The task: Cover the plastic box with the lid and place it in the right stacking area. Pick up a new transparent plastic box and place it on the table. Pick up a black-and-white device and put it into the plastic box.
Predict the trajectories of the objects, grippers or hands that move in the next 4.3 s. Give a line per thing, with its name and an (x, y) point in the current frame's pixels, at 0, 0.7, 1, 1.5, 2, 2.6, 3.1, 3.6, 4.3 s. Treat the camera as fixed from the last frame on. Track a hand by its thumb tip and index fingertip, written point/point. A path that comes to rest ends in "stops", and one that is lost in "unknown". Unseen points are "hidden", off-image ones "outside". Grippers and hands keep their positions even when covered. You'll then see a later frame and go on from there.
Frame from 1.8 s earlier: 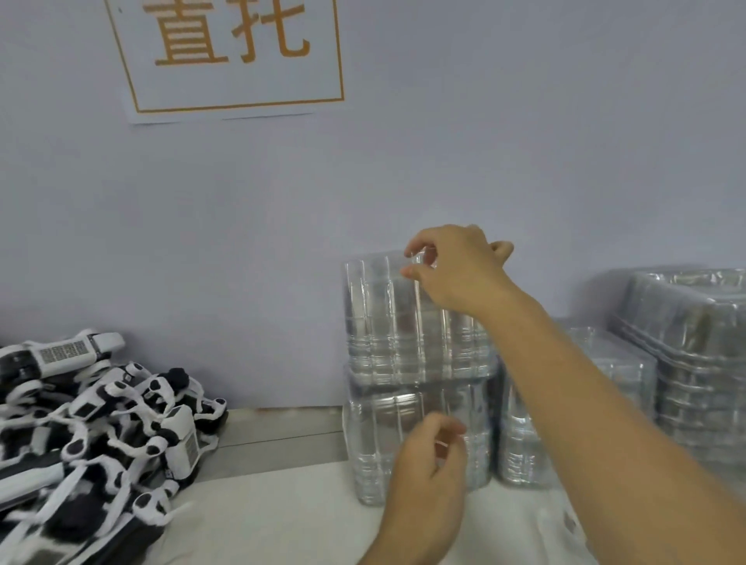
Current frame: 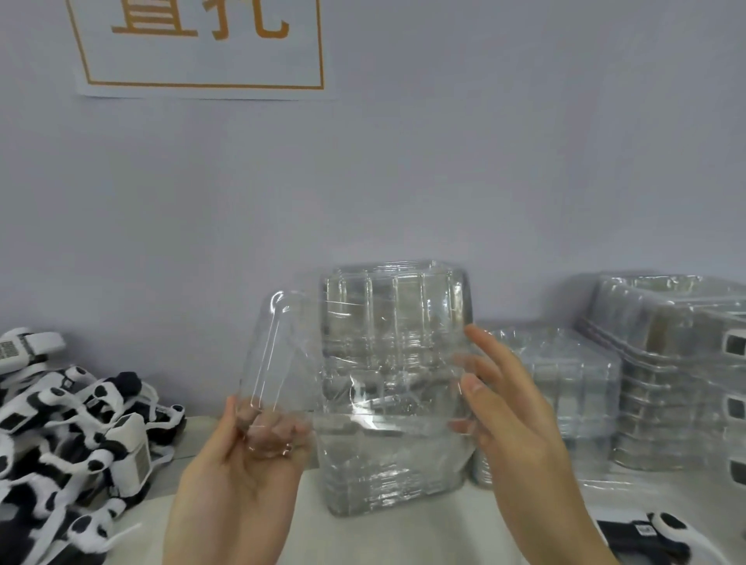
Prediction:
transparent plastic box: (356, 373) (317, 547) outside outside outside outside outside outside outside
black-and-white robot dog toy: (76, 544) (76, 544) (76, 544) outside (229, 420) (364, 460) (315, 533) (336, 548) (352, 554)
left hand: (243, 396)/(246, 415) (261, 502)/(271, 489) (235, 482)/(224, 479) (99, 505)/(113, 487) (190, 390)/(203, 370) (253, 487)/(269, 462) (265, 492)/(288, 493) (283, 515)/(296, 478) outside/(383, 514)
right hand: (463, 385)/(468, 325) (372, 547)/(388, 417) (376, 536)/(387, 460) (391, 497)/(401, 454) (313, 470)/(327, 401) (358, 481)/(355, 466) (319, 541)/(320, 534) (347, 520)/(373, 494) (370, 489)/(387, 482)

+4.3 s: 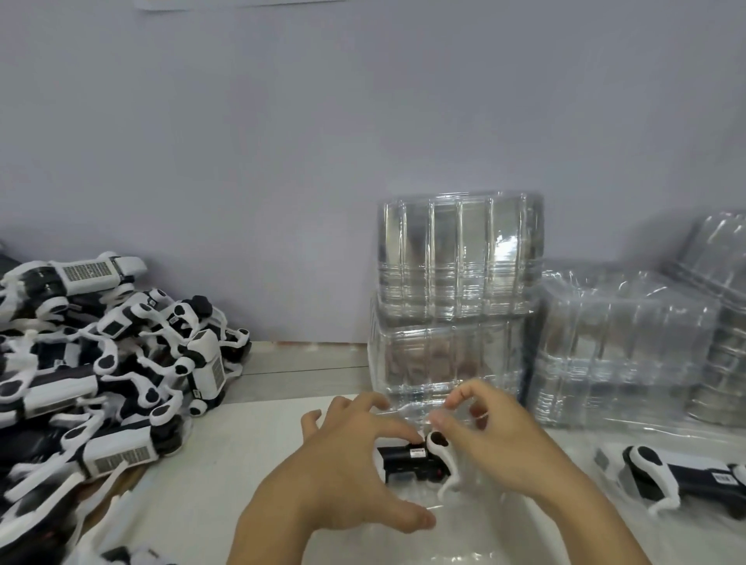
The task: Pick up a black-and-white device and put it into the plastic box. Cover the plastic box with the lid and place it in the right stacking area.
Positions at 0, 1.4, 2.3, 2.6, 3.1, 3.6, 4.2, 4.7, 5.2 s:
transparent plastic box: (425, 489) (307, 340) (439, 357) (562, 341) hidden hidden hidden hidden (688, 455)
black-and-white robot dog toy: (408, 461) (332, 316) (401, 343) (470, 310) hidden hidden hidden hidden (685, 427)
left hand: (447, 520)/(438, 432) (263, 331)/(322, 318) (419, 403)/(406, 327) (453, 373)/(448, 291) unknown
right hand: (425, 410)/(440, 406) (383, 369)/(371, 367) (546, 303)/(495, 333) (507, 393)/(489, 414) unknown

